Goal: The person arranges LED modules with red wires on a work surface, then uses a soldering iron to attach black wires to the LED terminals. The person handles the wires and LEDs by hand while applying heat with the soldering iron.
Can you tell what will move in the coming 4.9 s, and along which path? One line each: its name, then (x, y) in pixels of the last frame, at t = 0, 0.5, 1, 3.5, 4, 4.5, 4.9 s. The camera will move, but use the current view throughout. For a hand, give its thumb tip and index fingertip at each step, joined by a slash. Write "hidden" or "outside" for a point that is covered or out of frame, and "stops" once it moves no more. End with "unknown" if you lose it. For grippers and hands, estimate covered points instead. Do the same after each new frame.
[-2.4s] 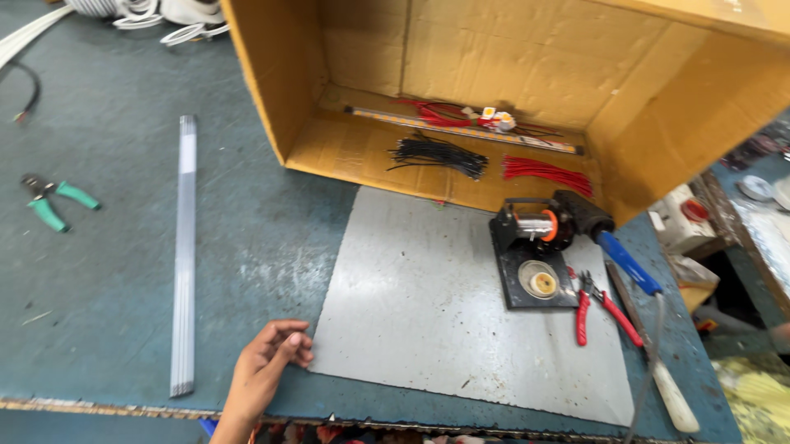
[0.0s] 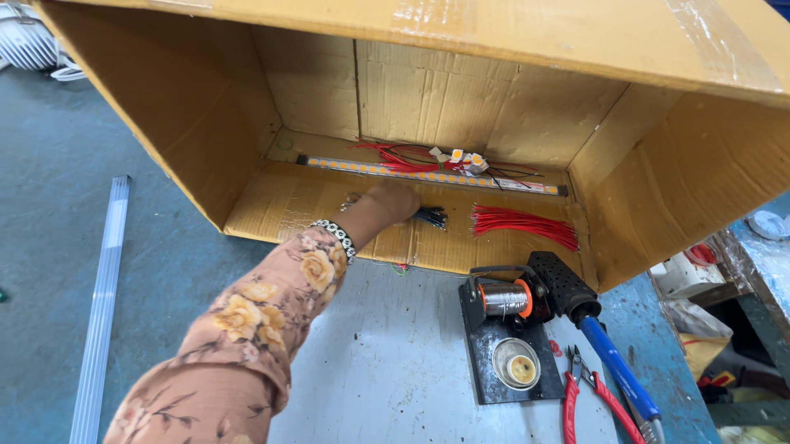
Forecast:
bundle of black wires: (405, 210) (380, 214) (382, 213) (249, 340) stops
bunch of LED modules with red wires: (426, 162) (426, 162) (426, 162) (419, 170) (434, 128) (379, 234) outside
small green rubber band: hidden hidden hidden hidden hidden (372, 224) outside
left hand: (405, 213)/(404, 208) (391, 222)/(387, 214) (389, 215)/(388, 211) (417, 178)/(418, 164) (417, 131)/(418, 131) (351, 235)/(349, 220) outside

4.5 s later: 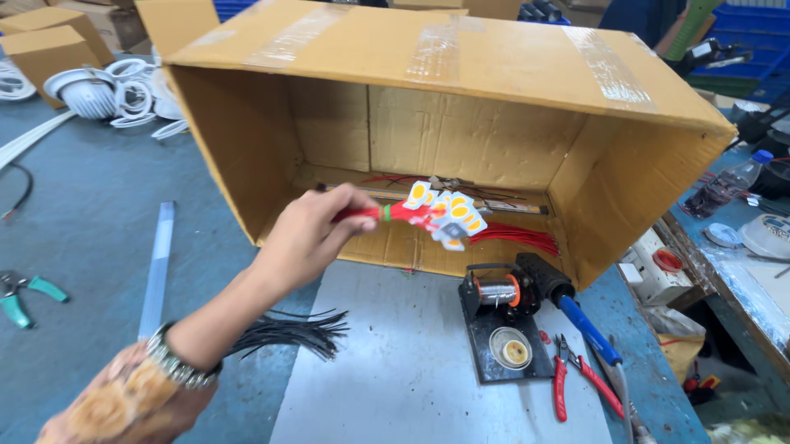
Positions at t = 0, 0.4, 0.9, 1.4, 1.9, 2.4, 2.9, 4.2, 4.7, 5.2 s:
bunch of LED modules with red wires: (393, 213) (287, 401) outside outside outside (362, 412) (389, 379) (379, 395) (395, 392) (373, 387)
small green rubber band: (386, 213) (295, 393) outside (380, 435) (365, 429) (370, 386) (398, 374) (387, 389) (399, 377) (385, 376)
left hand: (371, 221)/(368, 211) (281, 409)/(298, 400) outside outside/(361, 438) (352, 443)/(341, 430) (346, 428)/(337, 417) (367, 386)/(367, 370) (377, 398)/(369, 389) (393, 443)/(386, 420) (372, 384)/(373, 366)
right hand: outside/(470, 436) outside/(450, 443) outside (395, 415)/(367, 407) (379, 400)/(357, 412) (382, 366)/(358, 374) (381, 375)/(387, 358) (403, 371)/(385, 370) (423, 344)/(409, 350) (404, 349)/(389, 359)

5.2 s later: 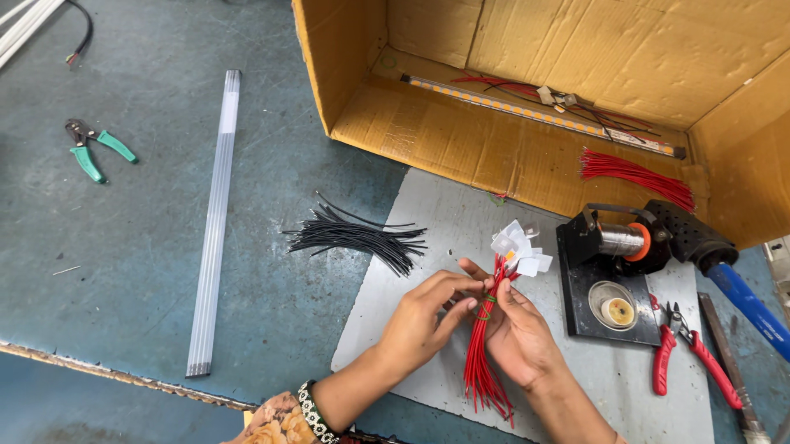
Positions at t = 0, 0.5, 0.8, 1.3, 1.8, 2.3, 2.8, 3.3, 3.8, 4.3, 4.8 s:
bunch of LED modules with red wires: (485, 311) (484, 322) (495, 320) (518, 318) (482, 319) (509, 277) (493, 321) (517, 320) (517, 348) (532, 326) (568, 296)
small green rubber band: (488, 302) (484, 317) (494, 328) (519, 316) (501, 318) (482, 319) (478, 358) (474, 395) (479, 434) hidden hidden
left hand: (475, 307)/(479, 289) (473, 318)/(466, 308) (480, 347)/(474, 332) (493, 381)/(491, 364) (475, 317)/(483, 335) (472, 316)/(489, 343) (458, 337)/(471, 374) (448, 375)/(478, 401) (470, 365)/(492, 374) (473, 380)/(483, 417) (455, 387)/(465, 407)
right hand: (509, 279)/(490, 286) (501, 292)/(480, 294) (509, 288)/(488, 293) (546, 273)/(528, 278) (506, 295)/(479, 304) (548, 247)/(519, 257) (530, 282)/(502, 299) (584, 271)/(552, 284) (578, 291)/(546, 305) (582, 268)/(561, 281) (608, 246)/(588, 259)

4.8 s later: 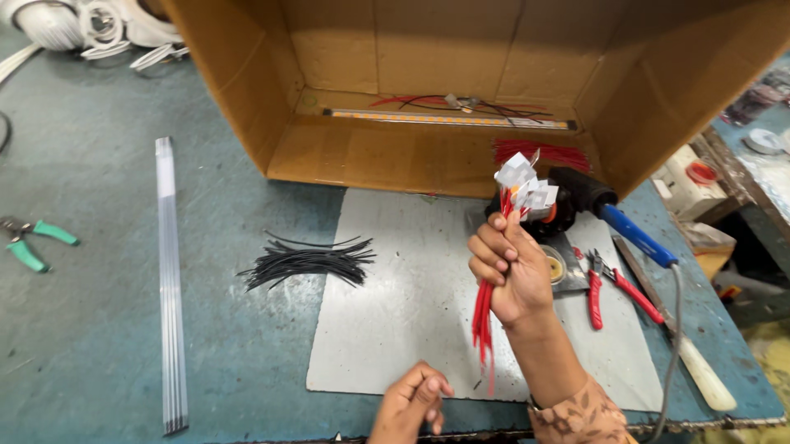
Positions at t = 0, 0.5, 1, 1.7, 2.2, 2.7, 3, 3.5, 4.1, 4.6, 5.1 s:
bunch of LED modules with red wires: (496, 265) (448, 310) (441, 311) (439, 312) (466, 312) (448, 310) (458, 307) (459, 306) (466, 300) (463, 287) (457, 301)
left hand: (429, 375)/(444, 392) (307, 247)/(313, 254) (325, 202)/(316, 226) (336, 226)/(336, 219) (342, 235)/(343, 230) (381, 268)/(375, 252) (420, 325)/(428, 296) (428, 266)/(424, 256) (413, 243)/(416, 235) (451, 305)/(460, 287) (428, 288)/(432, 275)
right hand: (517, 215)/(502, 230) (440, 268)/(434, 283) (428, 272)/(424, 291) (426, 272)/(417, 292) (450, 308)/(439, 290) (459, 327)/(452, 296) (470, 341)/(456, 315) (475, 343)/(457, 334) (478, 340)/(468, 333) (474, 331)/(472, 320) (481, 329)/(474, 320)

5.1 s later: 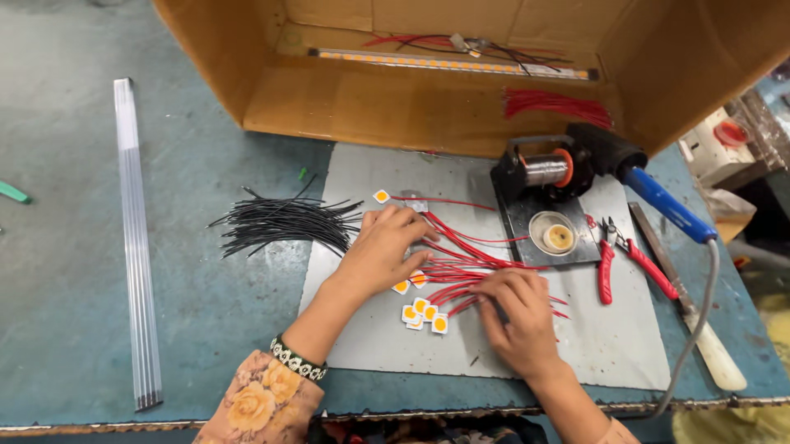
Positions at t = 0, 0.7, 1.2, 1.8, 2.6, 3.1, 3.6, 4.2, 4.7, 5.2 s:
left hand: (426, 255)/(430, 240) (421, 260)/(421, 246) (430, 310)/(431, 279) (416, 299)/(415, 278) (410, 301)/(405, 289) (413, 312)/(412, 292) (417, 297)/(417, 285) (444, 336)/(441, 317) (447, 345)/(439, 327) (439, 360)/(439, 330)
right hand: (482, 300)/(475, 290) (477, 290)/(465, 276) (477, 340)/(460, 326) (474, 348)/(469, 338) (472, 350)/(466, 340) (473, 349)/(466, 339) (477, 350)/(470, 340) (480, 348)/(473, 339) (495, 340)/(486, 336) (497, 349)/(480, 344)

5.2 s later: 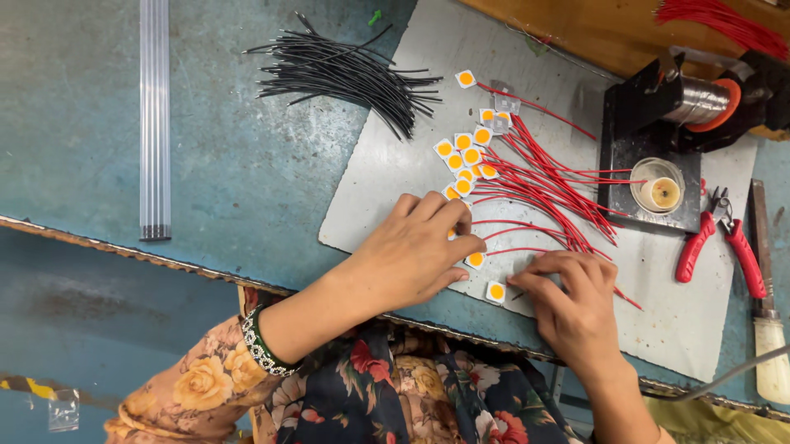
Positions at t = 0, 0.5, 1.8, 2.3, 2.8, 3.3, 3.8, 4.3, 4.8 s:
bunch of LED modules with red wires: (526, 195) (518, 199) (507, 192) (507, 191) (504, 186) (507, 177) (505, 182) (514, 182) (514, 182)
left hand: (464, 279)/(477, 248) (431, 242)/(452, 228) (423, 194)/(448, 185) (425, 190)/(453, 173) (431, 193)/(461, 168) (418, 201)/(441, 189) (417, 190)/(440, 173) (347, 52)/(351, 27) outside
right hand: (529, 287)/(515, 277) (522, 279)/(504, 266) (525, 225)/(502, 212) (523, 223)/(503, 201) (519, 234)/(498, 215) (517, 223)/(498, 207) (511, 229)/(496, 210) (579, 220)/(579, 199) (732, 206)/(766, 200)

